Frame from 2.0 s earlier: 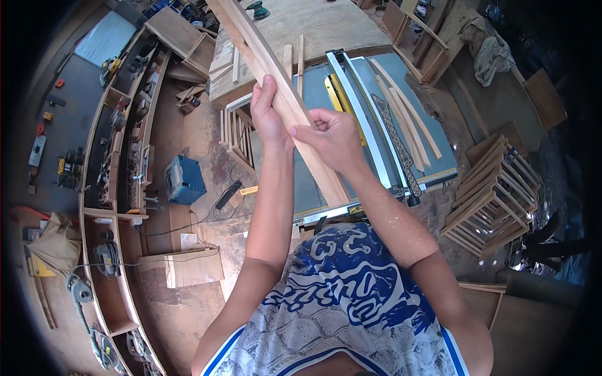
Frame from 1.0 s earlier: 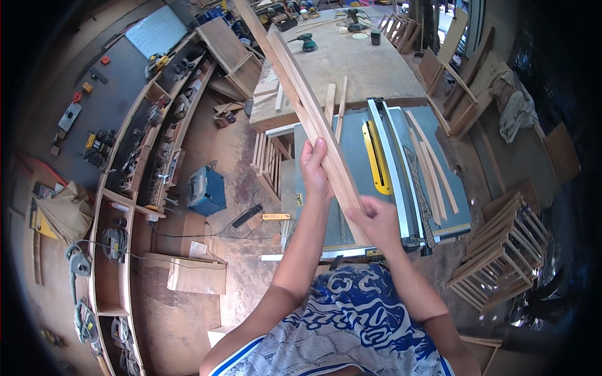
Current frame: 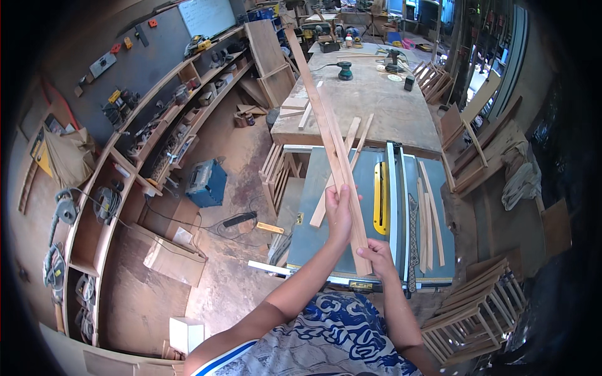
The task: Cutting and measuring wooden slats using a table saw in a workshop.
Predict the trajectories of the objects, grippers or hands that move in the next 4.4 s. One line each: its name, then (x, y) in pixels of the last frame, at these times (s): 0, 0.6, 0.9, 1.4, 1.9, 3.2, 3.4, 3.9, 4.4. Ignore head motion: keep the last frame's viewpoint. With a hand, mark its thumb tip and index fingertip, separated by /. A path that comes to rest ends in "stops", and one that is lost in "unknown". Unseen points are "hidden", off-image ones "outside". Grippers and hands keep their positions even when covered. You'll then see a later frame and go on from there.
long knotty wooden slat: (327, 141) (314, 186) (352, 202) (364, 212) (367, 203) (364, 217) (366, 217) stops
long thin wooden slat: (361, 143) (361, 143) (361, 143) (361, 143) (371, 157) (342, 206) (341, 206) (348, 205) (360, 209)
medium-length wooden slat: (348, 179) (446, 191) (447, 209) (447, 217) stops
left hand: (344, 185)/(346, 187) (315, 191)/(326, 196) (356, 210)/(354, 213) (359, 217)/(354, 209) (345, 201)/(345, 196) (332, 255)/(341, 255) (331, 253)/(341, 255) (331, 252)/(340, 263) (328, 253)/(335, 263)
right hand: (357, 250)/(354, 246) (442, 247)/(443, 245) (455, 250)/(458, 247) (429, 248)/(431, 241) (343, 268)/(360, 245) (350, 267)/(359, 253) (354, 265)/(363, 251) stops

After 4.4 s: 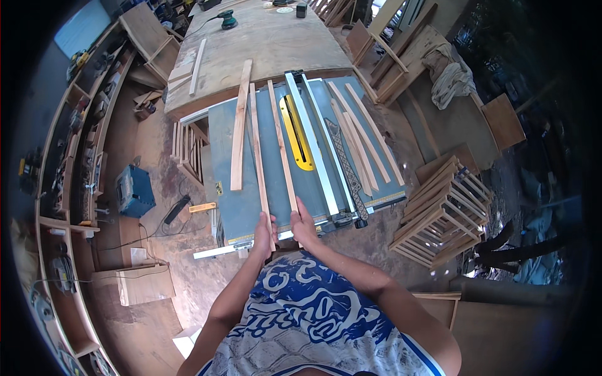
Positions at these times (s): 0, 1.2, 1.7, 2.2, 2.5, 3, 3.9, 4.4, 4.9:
long knotty wooden slat: (284, 155) (280, 166) (276, 167) (275, 165) (274, 169) (279, 163) (291, 158) stops
long thin wooden slat: (259, 164) (295, 157) (295, 154) (281, 155) (270, 159) (263, 156) (262, 162) stops
left hand: (261, 212)/(274, 220) (280, 210)/(284, 211) (277, 212)/(280, 214) (278, 214)/(280, 215) (279, 214)/(279, 215) (280, 207)/(280, 212) (280, 210)/(283, 208) (281, 212)/(283, 208) (282, 219)/(283, 208)
right hand: (295, 212)/(299, 200) (285, 220)/(288, 201) (380, 165)/(384, 159) (382, 171)/(388, 166) (376, 167)/(381, 159) (288, 226)/(285, 212) (310, 208)/(298, 212) (306, 209)/(299, 215) (304, 222)/(296, 213)

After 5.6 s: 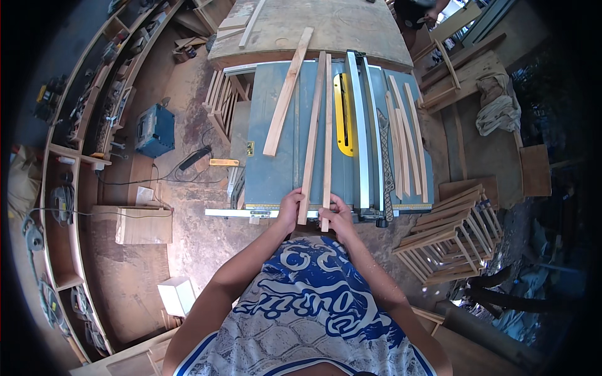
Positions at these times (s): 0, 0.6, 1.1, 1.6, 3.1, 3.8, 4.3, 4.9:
long knotty wooden slat: (327, 141) (327, 141) (328, 136) (332, 136) (348, 93) (341, 96) (329, 128) (322, 135)
long thin wooden slat: (312, 137) (308, 138) (308, 137) (303, 138) (311, 75) (313, 88) (311, 130) (316, 134)
left hand: (302, 196)/(307, 188) (297, 188)/(308, 189) (296, 188)/(308, 189) (289, 189)/(301, 191) (293, 190)/(288, 178) (287, 185)/(295, 180) (301, 180)/(307, 180) (314, 185)/(312, 184)
right hand: (321, 209)/(322, 197) (315, 211)/(330, 197) (317, 213)/(335, 198) (324, 206)/(337, 192) (340, 192)/(322, 184) (338, 185)/(313, 178) (336, 177)/(314, 177) (324, 185)/(324, 184)

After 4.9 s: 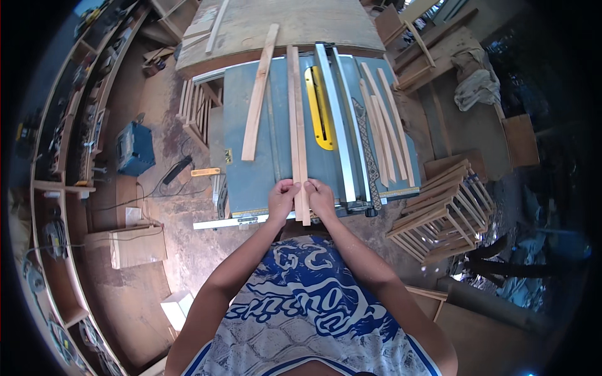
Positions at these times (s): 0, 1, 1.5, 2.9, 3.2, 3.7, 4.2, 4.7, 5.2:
long knotty wooden slat: (301, 132) (305, 128) (305, 128) (297, 121) (295, 120) (295, 112) (299, 115) (302, 129) (304, 129)
short wooden slat: (385, 137) (384, 131) (357, 155) (308, 165) (306, 165) (305, 164) (309, 168) (366, 161) (391, 140)
left hand: (299, 184)/(297, 183) (305, 199)/(300, 172) (304, 200)/(300, 171) (299, 199)/(300, 174) (299, 200)/(300, 174) (298, 199)/(299, 173) (300, 195)/(292, 171) (299, 185)/(288, 169) (310, 169)/(287, 149)
right hand: (308, 182)/(308, 181) (390, 164)/(394, 164) (361, 197)/(359, 195) (307, 196)/(312, 194) (305, 197)/(311, 195) (305, 196)/(312, 194) (311, 199)/(311, 200) (367, 203)/(367, 199) (396, 179)/(397, 178)

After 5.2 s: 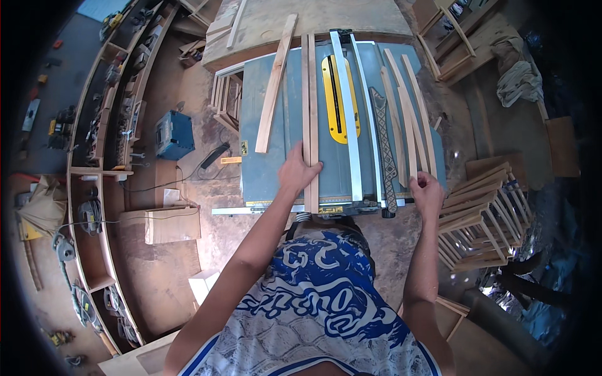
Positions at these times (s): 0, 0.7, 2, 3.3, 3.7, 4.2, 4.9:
long knotty wooden slat: (314, 122) (306, 121) (268, 104) (354, 226) (330, 197) (329, 191) (333, 198)
long thin wooden slat: (307, 122) (301, 121) (280, 117) stops
short wooden slat: (409, 133) (407, 142) (407, 142) (407, 142) (407, 142) (404, 137) (321, 129)
left hand: (319, 163)/(297, 142) (310, 163)/(295, 147) (233, 209)/(227, 193) (307, 162)/(310, 141) (323, 196)/(326, 169) (324, 180)/(317, 148) (325, 181)/(315, 146)
right hand: (412, 178)/(415, 177) (327, 209)/(329, 194) (295, 138)/(299, 106) (376, 305)/(381, 303) (348, 279)/(355, 276) (410, 180)/(419, 177) (328, 177)/(334, 174)

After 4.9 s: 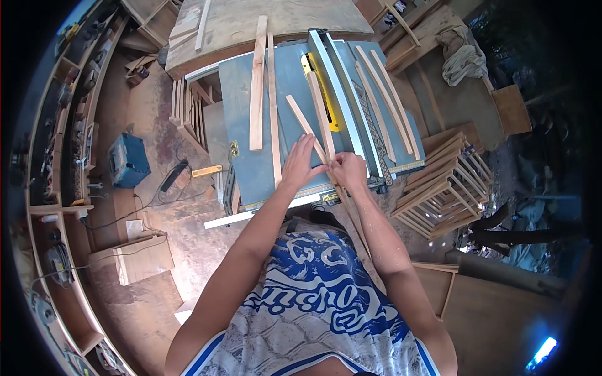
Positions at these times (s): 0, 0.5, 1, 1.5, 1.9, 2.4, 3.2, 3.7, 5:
long knotty wooden slat: (336, 183) (332, 177) (336, 183) (335, 184) (335, 180) (334, 178) (309, 119) (242, 119) (242, 116)
long thin wooden slat: (274, 113) (274, 113) (274, 113) (274, 113) (274, 113) (274, 113) (274, 113) (280, 116) (326, 149)
short wooden slat: (323, 118) (309, 126) (313, 131) (312, 133) (334, 116) (386, 124) (398, 120) stops
left hand: (327, 168)/(313, 136) (327, 170)/(306, 133) (326, 171)/(305, 132) (326, 171)/(305, 132) (326, 171)/(305, 132) (324, 166)/(311, 134) (300, 174)/(292, 157) (248, 139)/(236, 123) (334, 173)/(329, 151)
right hand: (332, 163)/(335, 160) (332, 164)/(335, 161) (334, 170)/(335, 167) (329, 170)/(335, 168) (354, 161)/(353, 159) (401, 157)/(402, 157) (342, 205)/(340, 194) (284, 168)/(291, 153) (397, 173)/(400, 168)

